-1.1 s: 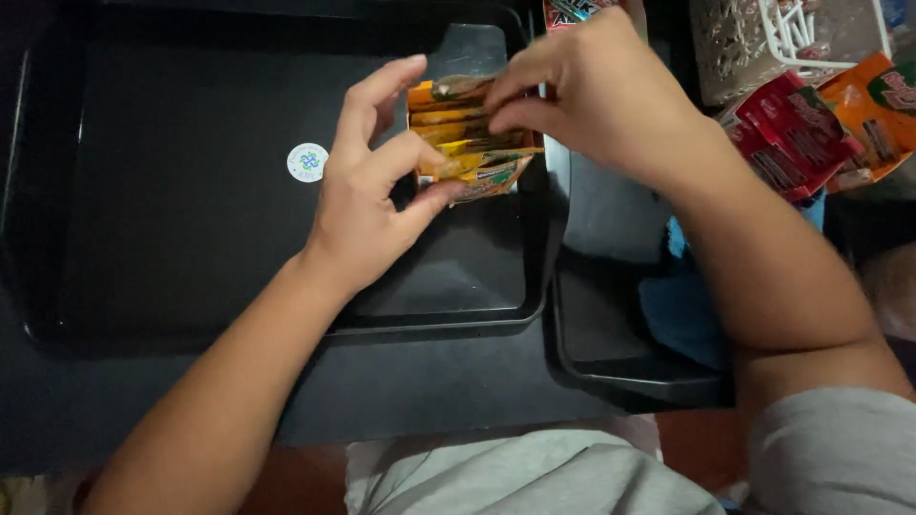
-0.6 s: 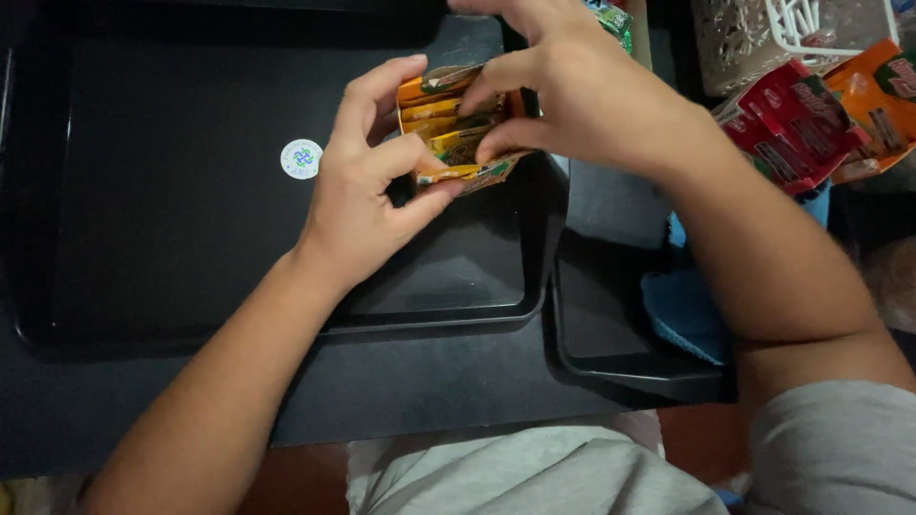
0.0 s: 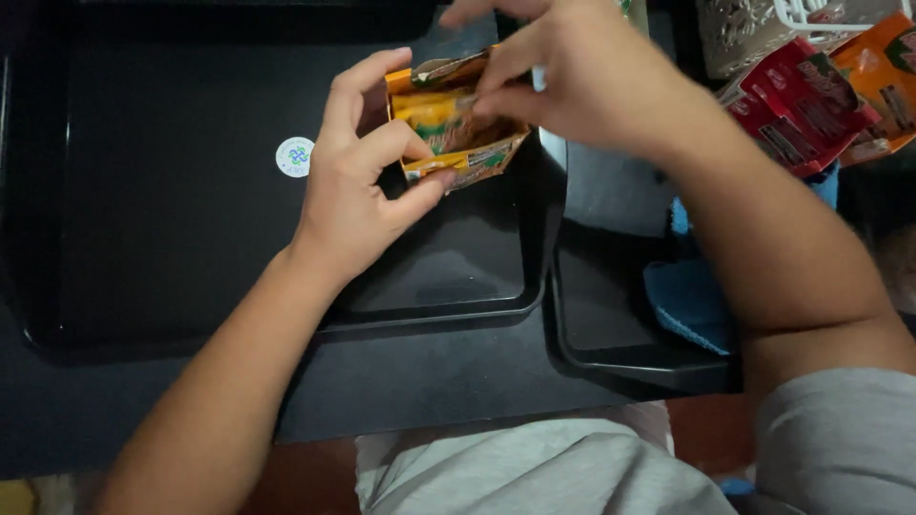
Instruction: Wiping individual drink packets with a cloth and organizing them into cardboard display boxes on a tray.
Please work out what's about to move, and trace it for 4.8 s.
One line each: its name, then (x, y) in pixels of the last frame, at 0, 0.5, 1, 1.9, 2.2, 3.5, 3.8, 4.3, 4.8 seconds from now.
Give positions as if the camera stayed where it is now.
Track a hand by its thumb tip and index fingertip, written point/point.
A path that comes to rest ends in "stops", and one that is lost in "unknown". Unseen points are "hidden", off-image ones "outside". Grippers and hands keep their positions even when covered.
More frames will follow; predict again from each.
orange cardboard display box: (458, 129) (462, 126) (458, 125) (474, 124) (468, 125) (476, 135) (435, 79) (622, 136) (638, 171)
bunch of yellow drink packets: (444, 120) (451, 119) (451, 116) (465, 103) (462, 111) (459, 122) hidden hidden hidden
left hand: (450, 168)/(426, 170) (456, 164)/(431, 78) (456, 171)/(420, 135) (462, 168)/(449, 138) (469, 169)/(433, 152) (481, 174)/(466, 80) (414, 76)/(380, 57) (602, 227)/(532, 79) (627, 205)/(638, 100)
right hand: (483, 102)/(488, 103) (472, 105)/(482, 102) (473, 101)/(466, 66) (493, 53)/(491, 54) (481, 72)/(490, 72) (488, 105)/(499, 95) outside (723, 117)/(628, 91) (714, 189)/(648, 138)

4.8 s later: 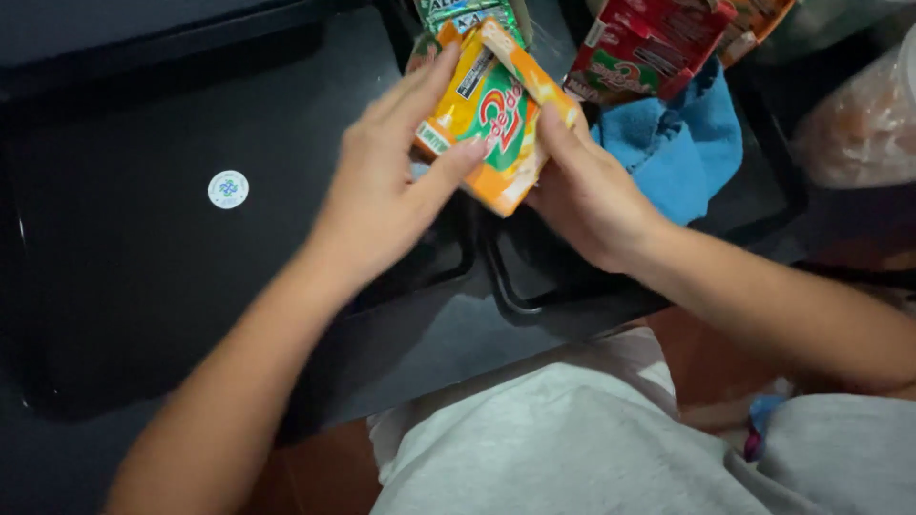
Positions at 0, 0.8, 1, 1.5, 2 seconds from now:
orange cardboard display box: (495, 117) (574, 88) (569, 85) (557, 87) (557, 87)
bunch of yellow drink packets: hidden (584, 73) (585, 69) (559, 63) (559, 63)
blue cloth: (673, 150) (682, 167) (670, 169) (705, 176) (390, 174)
left hand: (483, 149)/(463, 54) (525, 101)/(583, 62) (517, 109)/(574, 63) (269, 163)/(267, 107) outside
right hand: (552, 114)/(509, 86) (651, 229)/(677, 147) (660, 205)/(689, 167) (702, 201)/(716, 171) (424, 252)/(363, 172)

